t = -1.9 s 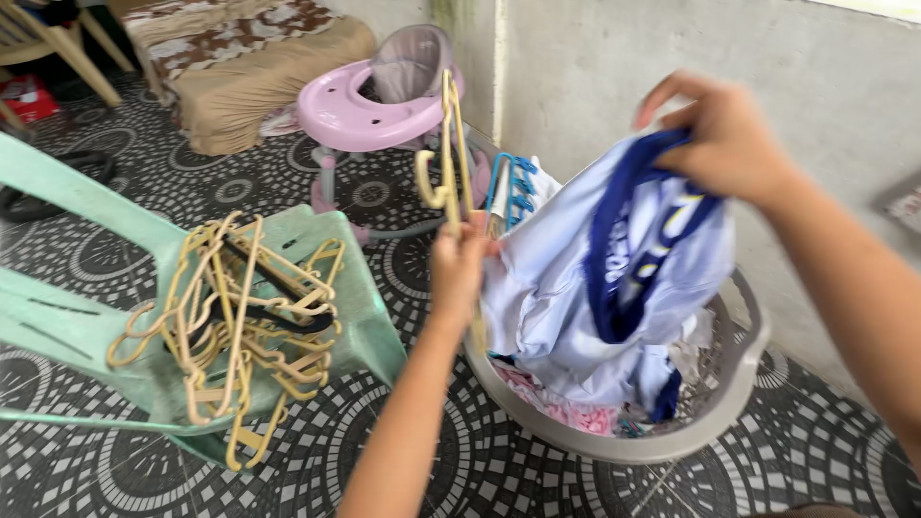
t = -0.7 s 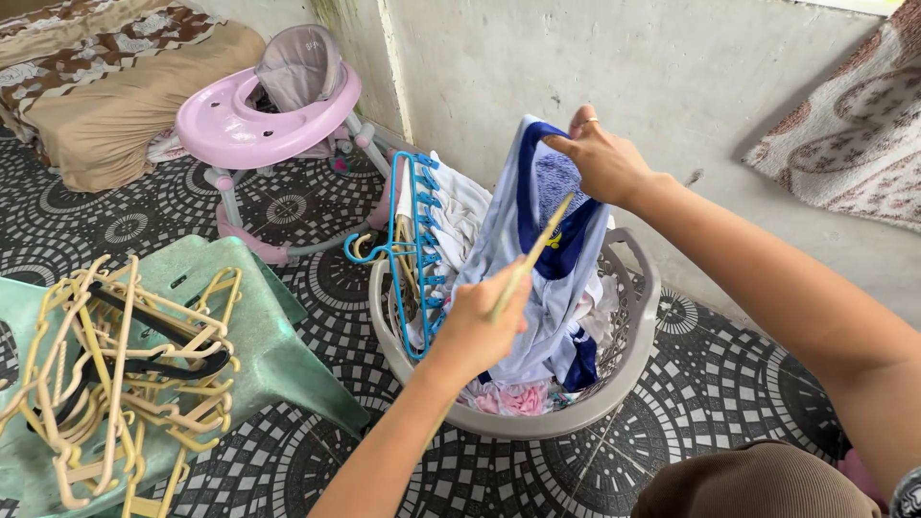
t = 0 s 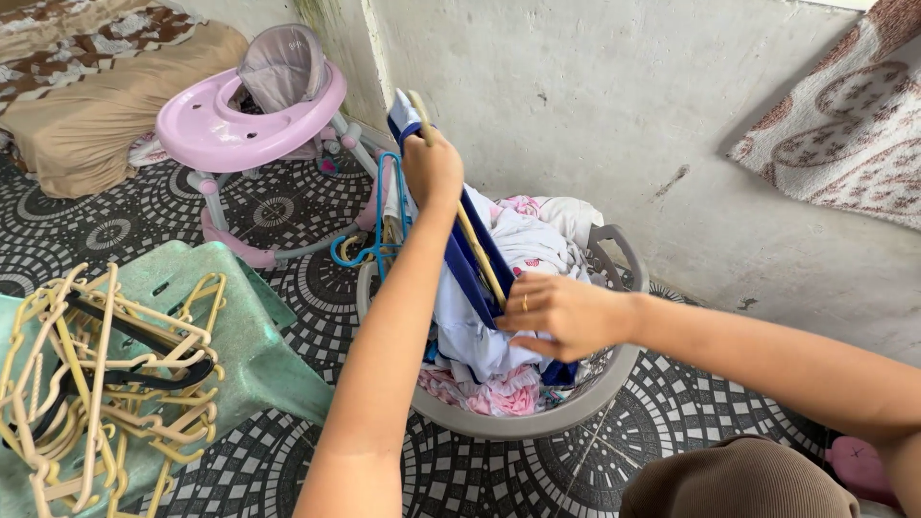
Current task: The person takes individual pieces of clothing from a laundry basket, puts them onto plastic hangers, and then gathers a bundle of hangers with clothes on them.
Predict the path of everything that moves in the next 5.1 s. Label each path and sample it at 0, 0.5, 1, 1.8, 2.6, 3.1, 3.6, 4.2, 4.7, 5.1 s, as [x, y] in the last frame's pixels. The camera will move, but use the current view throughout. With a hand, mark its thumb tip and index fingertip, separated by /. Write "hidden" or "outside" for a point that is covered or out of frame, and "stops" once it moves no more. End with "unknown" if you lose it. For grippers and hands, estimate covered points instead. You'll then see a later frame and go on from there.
light blue shirt with navy collar: [468, 288] [456, 298] [449, 293] [446, 212] [453, 263] [430, 293] stops
yellow plastic hanger: [460, 209] [439, 189] [437, 187] hidden [377, 240] [371, 256] stops
pink top with white sleeves: [497, 391] [497, 391] [497, 391] [497, 391] [497, 391] [497, 391] [495, 369] [513, 350] [492, 353] [501, 361]
beige plastic hanger: [72, 381] [72, 381] [72, 381] [72, 381] [72, 381] [72, 381] [72, 381] [33, 355] [219, 323] [458, 276]
left hand: [436, 127]/[443, 146] [472, 197]/[468, 212] [448, 173]/[453, 174] unknown
right hand: [517, 340]/[502, 323] [575, 187]/[580, 161] [546, 150]/[557, 118] [489, 331]/[482, 308] [530, 307]/[518, 287] [505, 411]/[486, 402] [502, 341]/[502, 343] [563, 169]/[553, 194] [508, 368]/[503, 324] [508, 304]/[499, 296]

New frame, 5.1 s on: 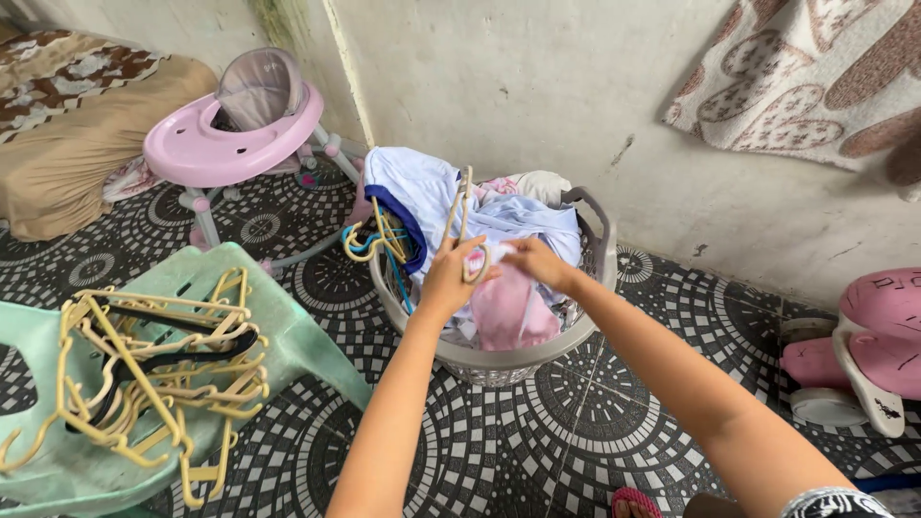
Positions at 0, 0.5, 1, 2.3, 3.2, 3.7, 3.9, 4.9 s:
pink top with white sleeves: [507, 302] [511, 262] [543, 242] [535, 200] [490, 260] [502, 266] [496, 265] [516, 244]
beige plastic hanger: [460, 237] [460, 174] [486, 219] [529, 286] [455, 219] [485, 220] [476, 205] [488, 160]
left hand: [486, 270]/[476, 244] [474, 198]/[482, 184] [515, 258]/[509, 245] [528, 242]/[520, 226] [435, 155]/[444, 164] [475, 156]/[472, 164] [467, 153]/[454, 157] [500, 147]/[483, 150]
right hand: [503, 262]/[494, 258] [548, 227]/[535, 215] [556, 167]/[550, 154] [516, 192]/[521, 230] [513, 320]/[530, 309] [518, 317]/[522, 304] [512, 321]/[521, 304] [670, 121]/[667, 137]

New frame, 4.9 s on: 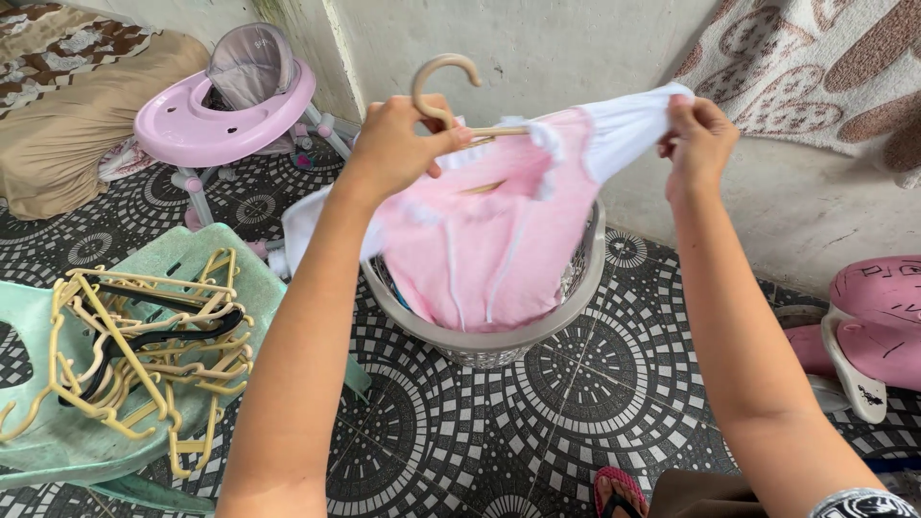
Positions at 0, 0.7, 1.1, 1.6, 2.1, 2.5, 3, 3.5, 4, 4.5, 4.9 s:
pink top with white sleeves: [489, 230] [470, 243] [474, 235] [463, 230] [490, 215] [477, 234] [592, 138] [462, 172] [446, 205] stops
beige plastic hanger: [460, 144] [459, 157] [474, 129] [479, 127] [536, 90] [489, 137] [578, 106] [370, 170] [372, 213] stops
white garment with colorful print: hidden hidden hidden hidden hidden [526, 307] [526, 307] [526, 307] [534, 309] [548, 211] [485, 283]
left hand: [471, 130]/[456, 133] [479, 149]/[460, 147] [433, 153]/[424, 130] [411, 142]/[405, 129] [356, 174]/[346, 165] [479, 143]/[462, 126] [569, 129]/[565, 129] [388, 191]/[381, 181] [414, 261]/[406, 253] [531, 306]/[523, 277] [460, 254]/[478, 263]
right hand: [658, 105]/[654, 121] [531, 117]/[533, 102] [508, 132]/[511, 112] [516, 121]/[520, 99] [569, 84]/[577, 67] [522, 133]/[532, 107] [518, 270]/[535, 225] [552, 206]/[558, 169] [524, 298]/[524, 293] [580, 92]/[594, 110] [519, 264]/[522, 235]

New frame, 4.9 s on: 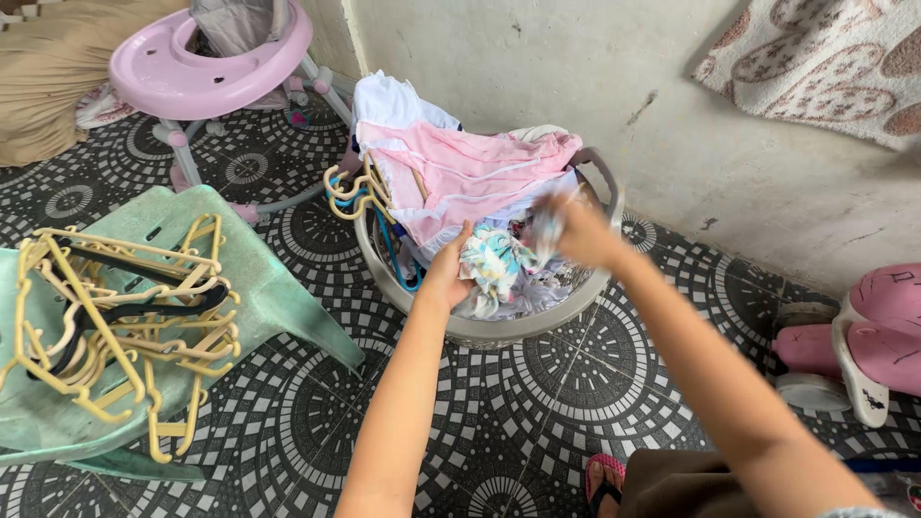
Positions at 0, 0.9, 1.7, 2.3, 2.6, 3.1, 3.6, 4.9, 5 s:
white garment with colorful print: [501, 262] [527, 243] [496, 253] [515, 262] [448, 248] [445, 236] [471, 296] [482, 295] [482, 295]
white tank top: [540, 295] hidden hidden hidden hidden hidden [522, 293] [563, 218] [614, 163]
left hand: [467, 224]/[485, 236] [521, 249]/[501, 230] [511, 241]/[520, 232] [495, 259]/[501, 249] [384, 232]/[376, 214] [355, 195]/[367, 163] [485, 296]/[470, 274] [541, 190]/[526, 172] [555, 107]/[533, 94]
right hand: [533, 240]/[538, 208] [569, 186]/[525, 202] [499, 259]/[489, 238] [565, 215]/[552, 201] [681, 133]/[672, 125] [520, 288]/[527, 287] [515, 279]/[528, 270] [592, 185]/[589, 174] [593, 179]/[587, 166]

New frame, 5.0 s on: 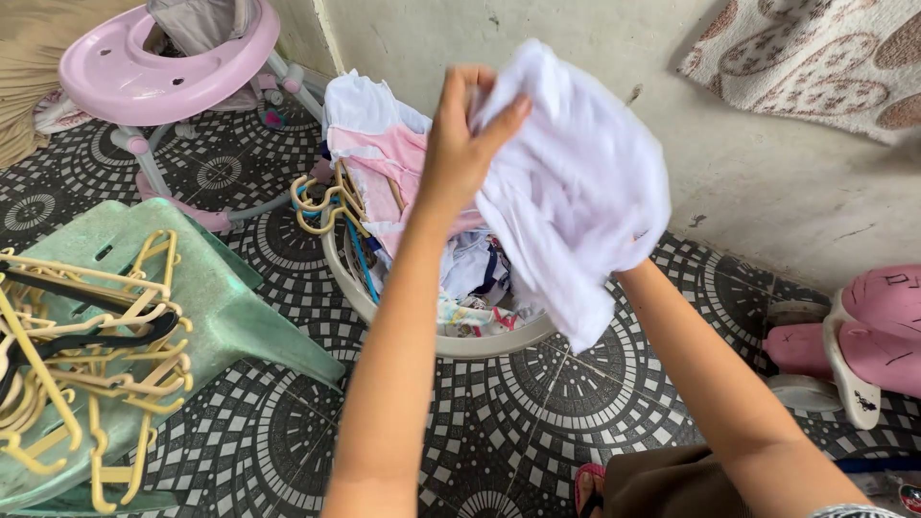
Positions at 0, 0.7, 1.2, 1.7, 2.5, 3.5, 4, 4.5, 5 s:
white tank top: [576, 187] [467, 226] [482, 222] [452, 261] [404, 274] [443, 276] [438, 284] [455, 271] [421, 289]
left hand: [516, 124]/[494, 109] [409, 222]/[399, 199] [394, 190]/[398, 177] [432, 162]/[441, 159] [369, 217]/[345, 152] [358, 229]/[348, 198] [374, 261]/[357, 203] [296, 257]/[297, 254] [41, 358]/outside
right hand: [565, 193]/[559, 179] [600, 168]/[594, 161] [618, 101]/[581, 55] [475, 237]/[475, 238] [468, 272]/[471, 279] [508, 240]/[502, 251] [493, 280]/[507, 278] [528, 182]/[518, 185] [410, 226]/[420, 211]

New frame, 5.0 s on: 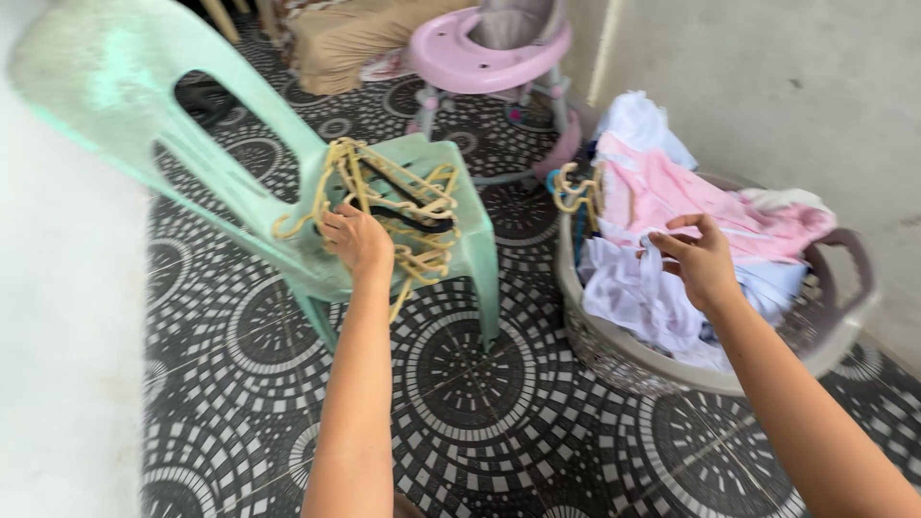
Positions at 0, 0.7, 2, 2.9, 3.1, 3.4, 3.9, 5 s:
white tank top: [640, 295] [653, 285] [670, 254] [743, 216] [716, 198] [742, 183] [685, 220] [642, 258]
yellow plastic hanger: [338, 201] [381, 163] [681, 162] [781, 154] [693, 113] [681, 117] [636, 139] [682, 217]
small white garment: [724, 358] [724, 358] [724, 358] [724, 358] [724, 358] [724, 358] [724, 358] [726, 266]
left hand: [365, 223]/[340, 211] [401, 215]/[367, 196] [708, 88]/[703, 101] [863, 5]/[886, 24] outside [683, 11]/[685, 46] [639, 72]/[646, 44] [701, 221]/[699, 207]
right hand: [659, 237]/[673, 227] [658, 237]/[673, 207] [690, 371]/[680, 352] [653, 308]/[683, 276] [780, 268]/[785, 247] [749, 304]/[758, 289] [681, 331]/[681, 330] [737, 307]/[734, 295]

